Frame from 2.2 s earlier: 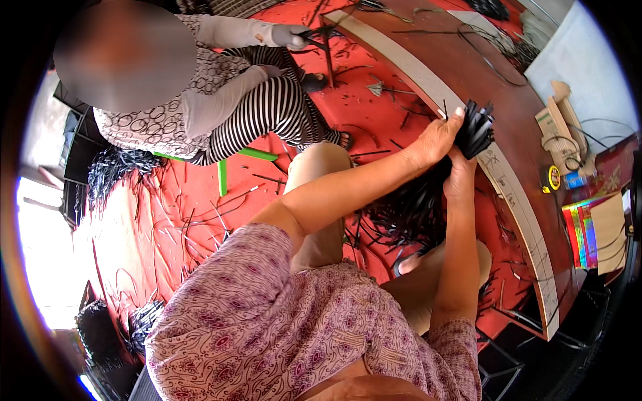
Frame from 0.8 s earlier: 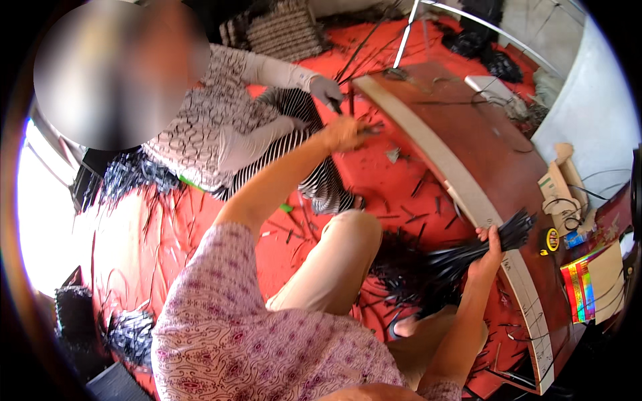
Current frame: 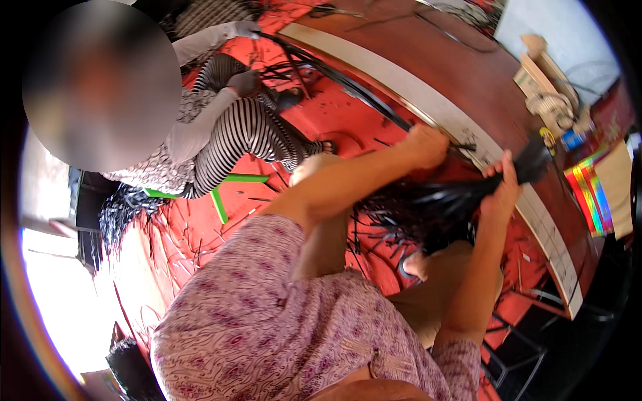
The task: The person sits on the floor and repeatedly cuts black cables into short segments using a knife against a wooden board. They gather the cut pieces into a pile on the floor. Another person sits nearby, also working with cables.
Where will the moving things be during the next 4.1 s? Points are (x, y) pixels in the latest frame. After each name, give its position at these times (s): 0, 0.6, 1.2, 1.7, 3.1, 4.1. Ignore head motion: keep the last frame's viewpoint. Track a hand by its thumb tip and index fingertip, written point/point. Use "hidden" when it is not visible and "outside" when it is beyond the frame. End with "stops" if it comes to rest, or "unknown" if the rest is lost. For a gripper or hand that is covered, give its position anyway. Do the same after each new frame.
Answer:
thick bundle of black strips: (456, 196) (457, 213) (459, 214) (455, 209) (456, 333) (436, 313)
small bunch of black strips: (359, 92) (375, 107) (383, 123) (473, 148) hidden hidden
left hand: (440, 153)/(434, 149) (448, 168)/(444, 160) (459, 166)/(449, 160) (467, 166)/(470, 132) (526, 253)/(566, 230) (499, 217)/(508, 203)
right hand: (508, 154)/(506, 160) (504, 173)/(504, 175) (505, 171)/(506, 179) (462, 159)/(471, 152) (573, 381)/(565, 377) (429, 344)/(429, 339)

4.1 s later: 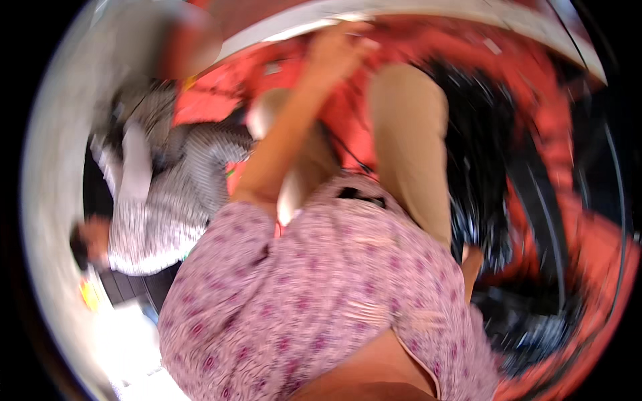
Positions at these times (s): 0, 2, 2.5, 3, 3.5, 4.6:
thick bundle of black strips: (476, 170) (484, 92) stops
bundle of long black strips: hidden hidden (111, 216) (149, 173) (161, 171) (191, 126)
left hand: (372, 45)/(367, 29) (153, 195)/(149, 194) (143, 218)/(139, 234) (165, 178)/(146, 192) (172, 174)/(165, 169) (238, 86)/(239, 84)
right hand: (499, 202)/(493, 198) (380, 125)/(384, 134) (401, 132)/(404, 141) (425, 139)/(428, 148) (431, 86)/(433, 93) (247, 28)/(240, 41)

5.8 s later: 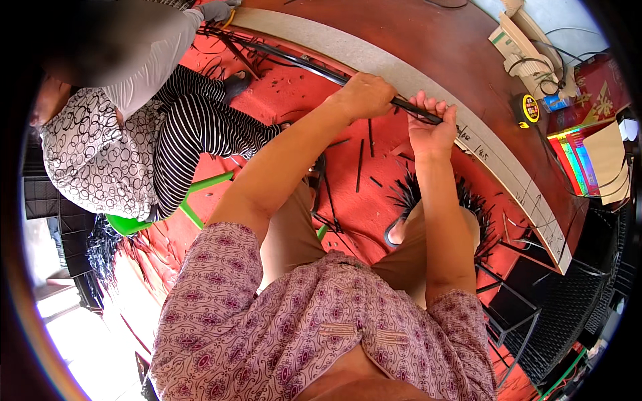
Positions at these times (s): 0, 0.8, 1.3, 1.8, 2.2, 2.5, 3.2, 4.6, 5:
bundle of long black strips: (326, 73) (309, 60) (309, 63) (308, 66) (308, 64) (326, 92) (383, 174) (428, 221) (407, 234)
small bunch of black strips: hidden hidden hidden hidden hidden hidden (202, 26) (323, 84) (329, 98)
left hand: (388, 102)/(387, 101) (398, 104)/(393, 102) (408, 120)/(401, 115) (405, 121)/(400, 118) (404, 121)/(399, 117) (414, 146)/(417, 128) (213, 31)/(188, 22) (416, 139)/(414, 136) (420, 159)/(414, 156)
right hand: (457, 109)/(444, 108) (448, 89)/(440, 83) (469, 97)/(452, 98) (465, 94)/(450, 102) (465, 94)/(450, 102) (462, 83)/(450, 99) (406, 102)/(412, 133) (416, 160)/(423, 189) (399, 169)/(407, 194)

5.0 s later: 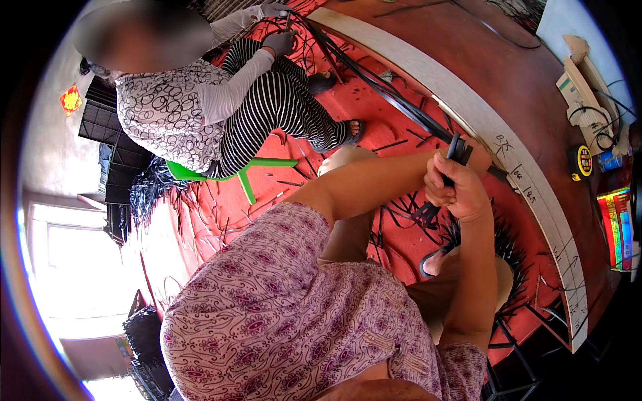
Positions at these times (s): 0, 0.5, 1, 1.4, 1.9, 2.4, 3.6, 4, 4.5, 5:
bundle of long black strips: (433, 206) (436, 208) (475, 179) (468, 181) (461, 189) (474, 180) (487, 147) (484, 139) (456, 155) (454, 153)
small bunch of black strips: (396, 98) (399, 99) (395, 97) (406, 98) (404, 113) hidden hidden hidden hidden hidden
left hand: (469, 174)/(465, 171) (473, 167)/(465, 163) (478, 143)/(466, 142) (479, 152)/(468, 148) (485, 149)/(479, 146) (491, 154)/(498, 105) (488, 148)/(480, 155) (486, 146)/(477, 152) (273, 23)/(220, 10) (274, 9)/(266, 4)
right hand: (441, 155)/(446, 186) (461, 147)/(457, 180) (546, 155)/(530, 161) (542, 152)/(526, 161) (483, 131)/(485, 129) (496, 130)/(490, 129) (532, 112)/(518, 126) (516, 99)/(502, 100) (520, 100)/(506, 103) (519, 99)/(506, 105)

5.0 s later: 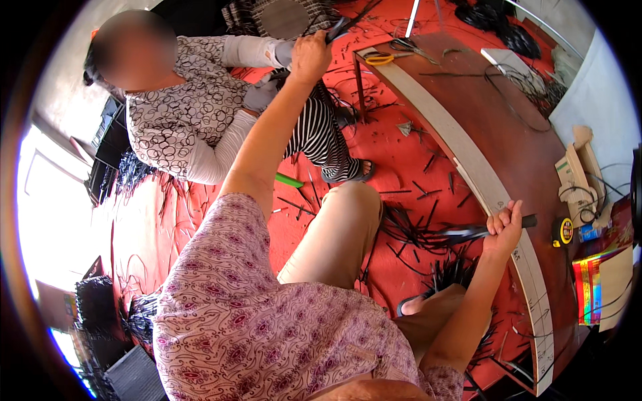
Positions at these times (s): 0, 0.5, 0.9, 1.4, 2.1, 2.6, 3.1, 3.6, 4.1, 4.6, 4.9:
bundle of long black strips: (456, 234) (470, 243) (470, 245) (482, 258) (465, 263) (470, 268) (460, 254) (467, 246) (489, 245) (447, 249) (454, 255)
small bunch of black strips: (333, 32) (375, 125) (411, 166) (429, 161) (431, 168) (439, 173) (437, 169) (446, 188) hidden hidden hidden
left hand: (330, 44)/(323, 36) (436, 140)/(428, 132) (473, 207)/(467, 198) (470, 221)/(472, 211) (483, 238)/(481, 229) (493, 219)/(496, 203) (487, 234)/(501, 215) (485, 223)/(474, 217) (479, 256)/(475, 253) (372, 99)/(350, 63) (362, 82)/(360, 78)
right hand: (523, 202)/(511, 205) (540, 231)/(531, 230) (537, 231)/(528, 232) (549, 253)/(540, 252) (533, 247)/(523, 247) (506, 235)/(510, 231) (501, 221)/(496, 221) (517, 223)/(511, 222) (514, 220)/(504, 229) (518, 220)/(505, 230) (519, 229)/(509, 226)

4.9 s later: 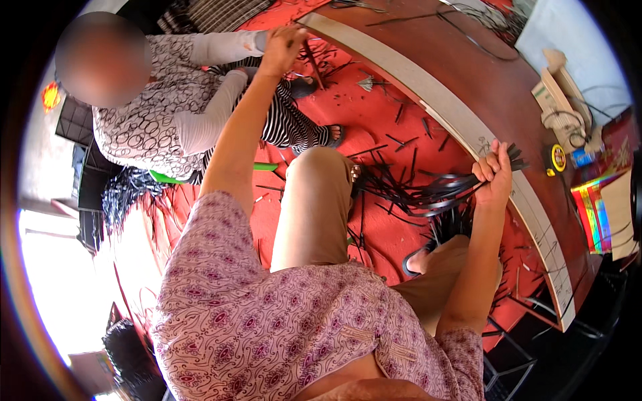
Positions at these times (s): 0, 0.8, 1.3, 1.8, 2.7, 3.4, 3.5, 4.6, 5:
bundle of long black strips: (446, 187) (469, 192) (465, 194) (469, 195) (465, 199) (438, 187) (436, 185) (433, 188) (429, 196)
small bunch of black strips: (299, 38) (398, 99) (405, 100) (411, 106) (473, 130) hidden hidden hidden hidden
left hand: (308, 34)/(307, 33) (474, 158)/(476, 153) (480, 168)/(487, 161) (480, 169)/(487, 162) (497, 133)/(504, 150) (466, 125)/(471, 133) (467, 123)/(473, 132) (485, 126)/(484, 113) (481, 139)/(482, 122)
right hand: (509, 146)/(497, 145) (533, 164)/(522, 159) (530, 158)/(516, 156) (525, 159)/(517, 160) (473, 156)/(483, 149) (449, 140)/(456, 138) (450, 138)/(457, 137) (460, 132)/(461, 135) (459, 133)/(460, 136)

